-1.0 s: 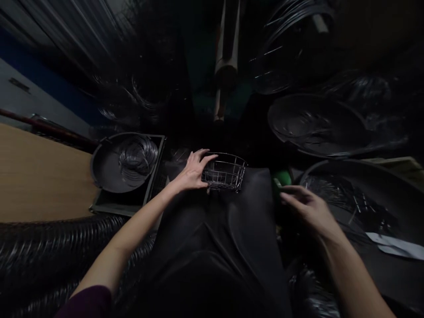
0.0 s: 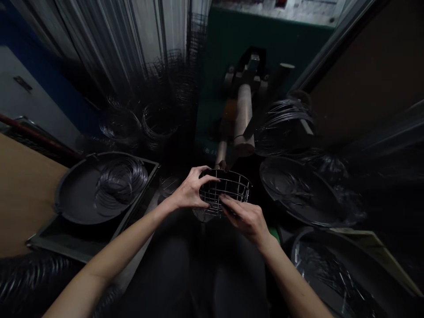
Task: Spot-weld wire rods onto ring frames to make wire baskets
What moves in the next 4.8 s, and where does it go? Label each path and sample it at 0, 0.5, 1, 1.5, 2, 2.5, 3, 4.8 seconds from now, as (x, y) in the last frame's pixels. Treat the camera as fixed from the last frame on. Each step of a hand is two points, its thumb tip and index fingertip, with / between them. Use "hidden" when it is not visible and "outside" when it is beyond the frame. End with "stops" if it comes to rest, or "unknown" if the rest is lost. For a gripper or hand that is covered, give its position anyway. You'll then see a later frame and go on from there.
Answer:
round wire basket: (224, 193) (221, 186) (220, 182) (218, 178) (214, 180) (216, 197) (221, 190) (222, 173)
short wire rods: (222, 197) (222, 186) (232, 182) (236, 174) (252, 263) (218, 204) (221, 191) hidden
left hand: (207, 204)/(218, 181) (210, 194)/(218, 170) (212, 186)/(217, 163) (216, 174)/(218, 152) (198, 185)/(189, 156) (207, 209)/(211, 188) (213, 199)/(216, 176) (201, 184)/(192, 155)
right hand: (226, 207)/(218, 198) (225, 194)/(218, 186) (233, 184)/(236, 184) (242, 170)/(243, 175) (256, 265)/(250, 262) (215, 206)/(215, 201) (224, 200)/(219, 190) (297, 260)/(298, 264)

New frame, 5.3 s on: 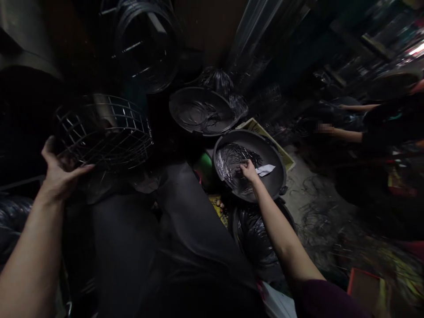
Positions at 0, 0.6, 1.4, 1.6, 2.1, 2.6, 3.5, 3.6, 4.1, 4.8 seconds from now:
round wire basket: (103, 133) (105, 136) (119, 178) (126, 176) (116, 165) (111, 165) (99, 144) (102, 146) (104, 152) (109, 175)
short wire rods: hidden hidden (144, 190) (136, 180) (119, 164) (112, 155) (158, 144) (176, 170) (191, 198) (117, 175)
left hand: (100, 172)/(58, 136) (98, 169)/(55, 137) (122, 197)/(99, 166) (126, 197)/(116, 170) (112, 182)/(97, 153) (106, 176)/(89, 147) (89, 163)/(39, 120) (90, 171)/(39, 133) (90, 180)/(37, 155) (102, 197)/(91, 166)

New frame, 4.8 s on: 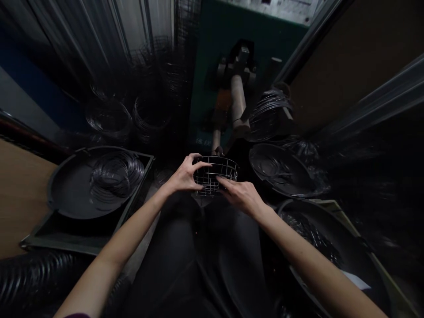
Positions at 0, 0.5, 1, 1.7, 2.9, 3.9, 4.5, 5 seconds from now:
round wire basket: (215, 176) (218, 172) (217, 170) (217, 161) (213, 155) (214, 150) (214, 168) (216, 179)
short wire rods: (218, 178) (221, 172) (226, 168) (230, 153) hidden hidden hidden hidden
short wire rods: hidden hidden hidden hidden hidden (319, 258) (308, 240) (217, 184)
left hand: (202, 186)/(211, 166) (207, 179)/(215, 159) (208, 173)/(215, 153) (210, 159)/(213, 141) (199, 168)/(190, 142) (203, 170)/(198, 140) (200, 178)/(189, 145) (209, 190)/(214, 170)
right hand: (221, 188)/(215, 178) (226, 179)/(220, 171) (228, 173)/(224, 168) (230, 154)/(231, 156) unknown

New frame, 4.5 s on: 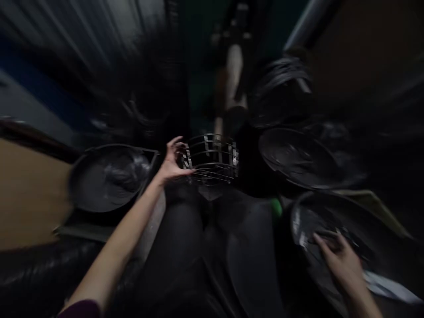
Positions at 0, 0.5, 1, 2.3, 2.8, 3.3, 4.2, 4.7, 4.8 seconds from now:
round wire basket: (209, 160) (212, 172) (213, 168) (213, 162) (212, 158) (212, 149) (209, 172) (215, 169) (214, 169)
short wire rods: (325, 236) (213, 177) (214, 170) (215, 160) (228, 154) (234, 141) (218, 183) (216, 171) (216, 171)
left hand: (194, 172)/(179, 137) (204, 184)/(208, 162) (206, 178)/(209, 156) (208, 168)/(211, 146) (210, 160)/(211, 139) (209, 147)/(209, 120) (201, 182)/(208, 161) (206, 179)/(211, 157) (205, 179)/(211, 157)
right hand: (309, 225)/(312, 227) (216, 185)/(213, 173) (221, 176)/(213, 171) (220, 165)/(214, 160) (227, 156)/(227, 157) (238, 141)/(237, 143) (217, 186)/(216, 187) (220, 176)/(215, 171) (220, 177)/(215, 171)

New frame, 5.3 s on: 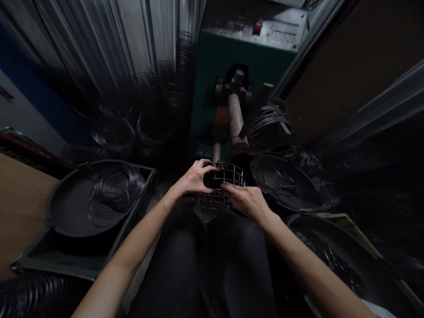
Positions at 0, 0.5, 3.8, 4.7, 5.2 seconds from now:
round wire basket: hidden hidden (200, 271) (211, 240) (214, 240)
thin wire ring: hidden hidden hidden (273, 149) (213, 239)
short wire rods: (223, 185) (233, 179) hidden hidden hidden
left hand: (212, 191)/(219, 171) (214, 185)/(217, 165) (108, 302)/(110, 271) (196, 207)/(198, 201) (190, 215)/(191, 206)
right hand: (227, 190)/(220, 185) (233, 183)/(231, 182) (228, 262)/(226, 254) (300, 142)/(290, 144) (221, 200)/(218, 198)

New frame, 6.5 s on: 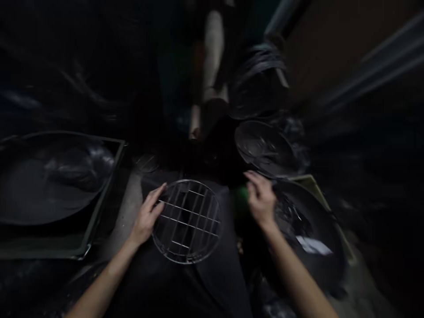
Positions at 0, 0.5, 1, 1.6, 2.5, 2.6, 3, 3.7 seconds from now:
round wire basket: (187, 221) (192, 214) (192, 214) (192, 214) (196, 226) stops
thin wire ring: hidden hidden hidden (22, 163) (196, 226) (197, 225) (199, 225) (200, 227)
left hand: (163, 205)/(166, 186) (99, 181)/(94, 179) (79, 185)/(76, 186) outside (177, 195)/(183, 187) stops

